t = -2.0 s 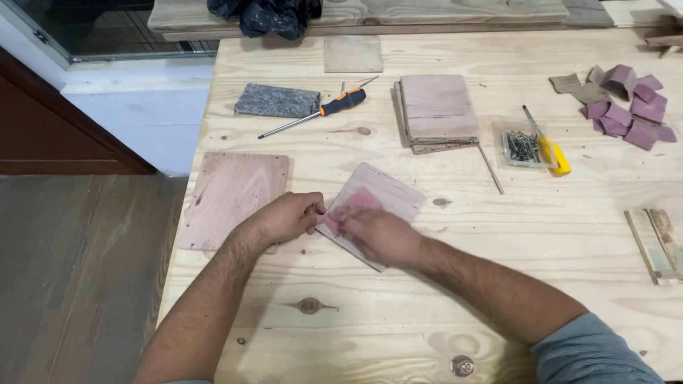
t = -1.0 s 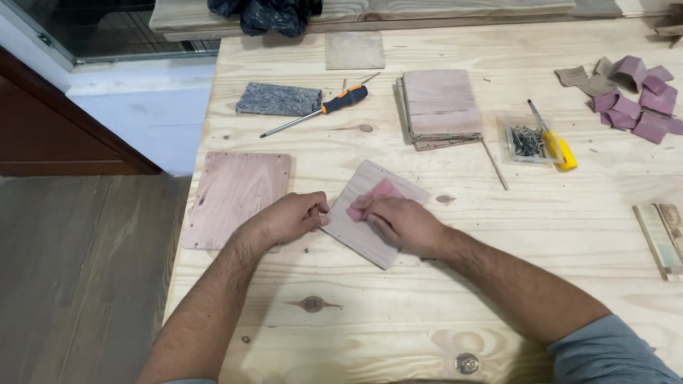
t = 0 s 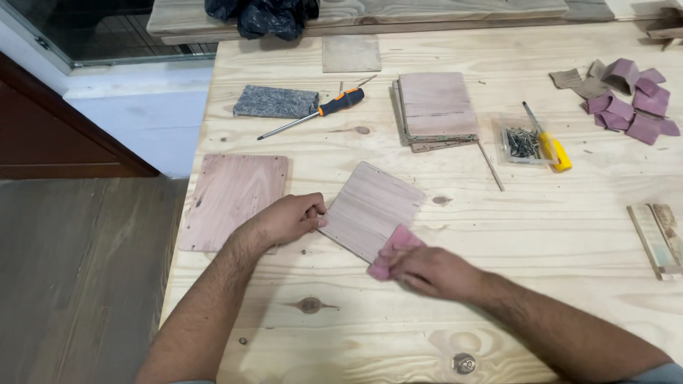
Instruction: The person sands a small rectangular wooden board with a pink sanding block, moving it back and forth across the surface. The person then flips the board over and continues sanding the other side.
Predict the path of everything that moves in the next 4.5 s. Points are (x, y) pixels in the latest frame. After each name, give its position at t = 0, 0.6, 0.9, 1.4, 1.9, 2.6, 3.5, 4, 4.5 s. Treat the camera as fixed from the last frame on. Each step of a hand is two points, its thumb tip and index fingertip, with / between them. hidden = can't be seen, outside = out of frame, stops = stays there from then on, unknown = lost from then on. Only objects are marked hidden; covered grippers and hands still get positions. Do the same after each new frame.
pink sandpaper: (395, 253) (409, 225) (418, 219) (398, 242) (408, 211) (404, 180) (381, 174) (376, 165) (374, 171)
left hand: (320, 223)/(322, 217) (321, 223)/(322, 216) (321, 222)/(323, 216) (320, 225)/(321, 218) (321, 224)/(322, 217) (322, 222)/(323, 215) (320, 223)/(322, 216) (323, 225)/(323, 184) (323, 224)/(323, 182)
right hand: (391, 279)/(385, 277) (405, 251)/(400, 249) (413, 236)/(406, 235) (390, 267)/(384, 263) (399, 237)/(393, 232) (391, 194)/(390, 190) (369, 194)/(367, 191) (364, 175)/(364, 171) (364, 186)/(360, 187)

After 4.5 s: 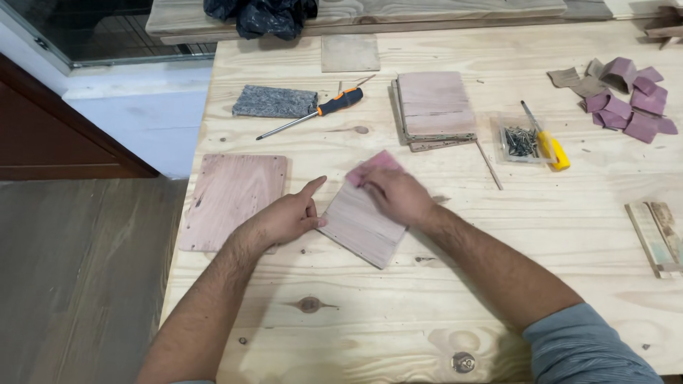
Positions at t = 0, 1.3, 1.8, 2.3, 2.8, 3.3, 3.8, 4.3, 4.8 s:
pink sandpaper: (374, 170) (388, 243) (396, 216) (426, 189) (393, 247) (411, 203) (368, 239) (347, 238) (374, 189)
left hand: (323, 223)/(323, 181) (324, 221)/(340, 198) (323, 221)/(336, 201) stops
right hand: (364, 185)/(360, 186) (384, 270)/(386, 277) (392, 241)/(390, 238) (416, 202)/(411, 204) (387, 270)/(382, 271) (406, 225)/(402, 221) (362, 264)/(361, 267) (347, 262)/(344, 262) (365, 210)/(363, 209)

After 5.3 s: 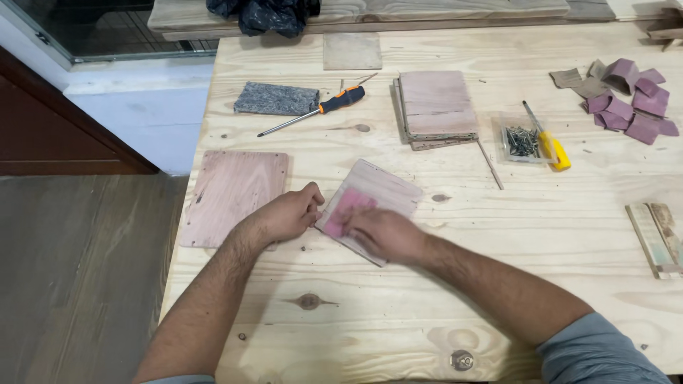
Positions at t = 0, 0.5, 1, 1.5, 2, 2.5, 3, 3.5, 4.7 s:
pink sandpaper: (349, 212) (348, 192) (375, 163) (394, 186) (397, 221) (416, 195) (388, 224) (379, 244) (343, 227)
left hand: (316, 215)/(318, 206) (315, 214)/(317, 205) (318, 214)/(318, 206) (315, 215)/(337, 197) (319, 213)/(339, 198) (319, 215)/(339, 201) (319, 212)/(339, 198) (319, 212)/(343, 197) (318, 212)/(332, 180)
right hand: (343, 233)/(345, 232) (343, 215)/(344, 214) (366, 177)/(366, 174) (392, 209)/(387, 210) (392, 246)/(390, 241) (413, 222)/(410, 218) (386, 250)/(383, 249) (379, 274)/(373, 267) (340, 248)/(342, 253)

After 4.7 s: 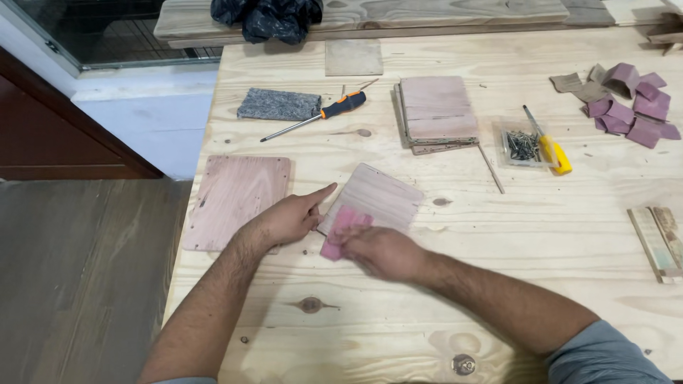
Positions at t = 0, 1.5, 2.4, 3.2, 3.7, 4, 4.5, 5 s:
pink sandpaper: (345, 231) (395, 241) (385, 240) (386, 179) (366, 165) (361, 164) (393, 192) (385, 224)
left hand: (320, 217)/(334, 185) (319, 215)/(339, 198) (324, 218)/(339, 204) (336, 238)/(329, 183) (335, 237)/(326, 179) (335, 237)/(326, 178) (337, 236)/(336, 185) (336, 236)/(339, 197)
right hand: (342, 253)/(344, 258) (404, 266)/(398, 268) (392, 265)/(385, 264) (385, 201)/(380, 195) (365, 181)/(364, 178) (359, 180)/(356, 179) (394, 215)/(385, 213) (389, 250)/(381, 246)

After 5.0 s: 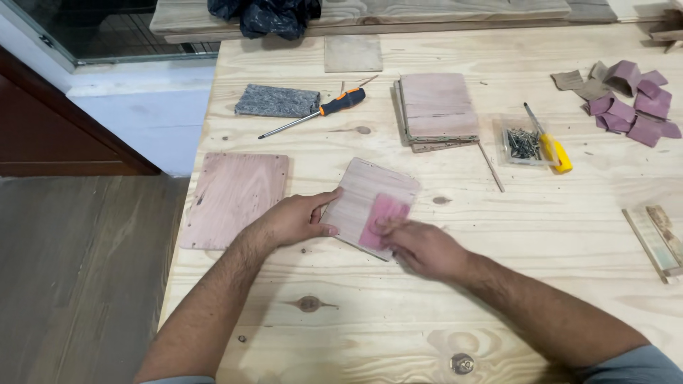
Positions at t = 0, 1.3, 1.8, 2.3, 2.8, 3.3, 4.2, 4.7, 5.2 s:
pink sandpaper: (384, 222) (391, 219) (393, 212) (378, 204) (381, 171) (347, 190) (413, 211) (393, 242) (400, 242)
small rectangular wooden board: (370, 208) (371, 209) (371, 209) (370, 208) (370, 209) (370, 208) (384, 218) (385, 219) (349, 222)
left hand: (334, 233)/(338, 194) (336, 234)/(339, 193) (334, 233)/(338, 194) (334, 233)/(338, 193) (323, 216)/(337, 192) (324, 220)/(323, 175) (349, 209)/(354, 195) (420, 205)/(427, 195) (324, 184)/(326, 174)
right hand: (387, 248)/(380, 244) (400, 248)/(394, 244) (404, 235)/(394, 235) (381, 230)/(376, 228) (380, 191)/(377, 187) (351, 210)/(347, 210) (396, 235)/(388, 226) (383, 268)/(374, 258) (385, 277)/(365, 268)

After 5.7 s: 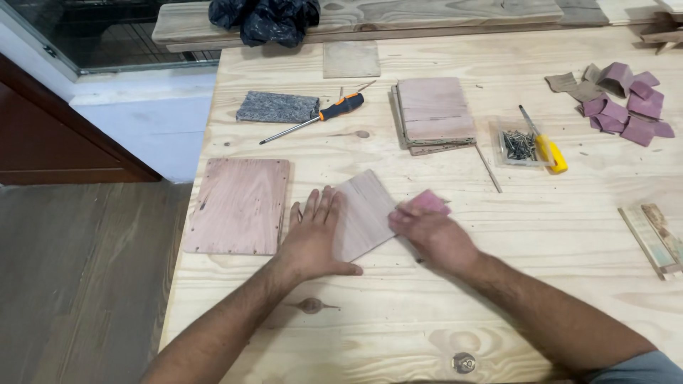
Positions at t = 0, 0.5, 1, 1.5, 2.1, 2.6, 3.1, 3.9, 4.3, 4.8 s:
pink sandpaper: (422, 207) (407, 205) (419, 177) (441, 171) (466, 164) (469, 174) (441, 164) (419, 203) (420, 200) (390, 223)
small rectangular wooden board: (355, 217) (359, 219) (365, 223) (247, 188) (245, 197) stops
small cracked wooden board: (434, 109) (434, 109) (434, 109) (434, 109) (434, 109) (437, 115) (412, 175) (388, 196) stops
left hand: (363, 272)/(338, 198) (373, 275)/(337, 198) (376, 269)/(336, 199) (284, 211)/(210, 177) (288, 210)/(217, 184) (405, 148)/(384, 133) (371, 175)/(366, 163) (365, 213)/(350, 192) (364, 214)/(350, 193) (346, 210)/(347, 197)
right hand: (405, 237)/(389, 225) (392, 229)/(373, 218) (397, 192)/(382, 181) (423, 193)/(409, 181) (478, 138)/(470, 136) (452, 147)/(475, 144) (430, 158)/(441, 138) (410, 226)/(393, 221) (416, 230)/(394, 221) (389, 247)/(371, 242)

